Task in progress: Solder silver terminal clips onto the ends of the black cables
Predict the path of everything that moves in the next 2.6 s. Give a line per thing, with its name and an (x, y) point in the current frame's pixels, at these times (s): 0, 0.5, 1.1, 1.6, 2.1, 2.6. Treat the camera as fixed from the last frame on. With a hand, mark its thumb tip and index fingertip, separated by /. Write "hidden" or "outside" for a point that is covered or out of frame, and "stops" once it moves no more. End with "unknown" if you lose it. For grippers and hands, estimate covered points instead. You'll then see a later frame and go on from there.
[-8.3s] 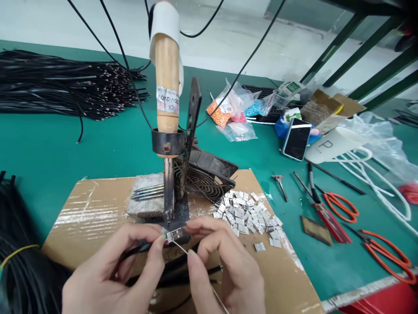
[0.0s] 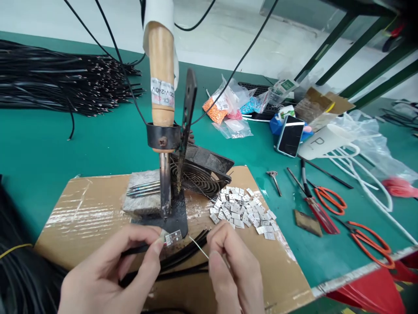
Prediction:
thin silver solder wire: (202, 250) (199, 267) (199, 264) (198, 260) (196, 259) (193, 258)
right hand: (215, 243)/(211, 271) (187, 241)/(187, 258) (184, 236)/(185, 255) (184, 234)/(183, 255) (183, 234)/(180, 252) (185, 235)/(177, 247)

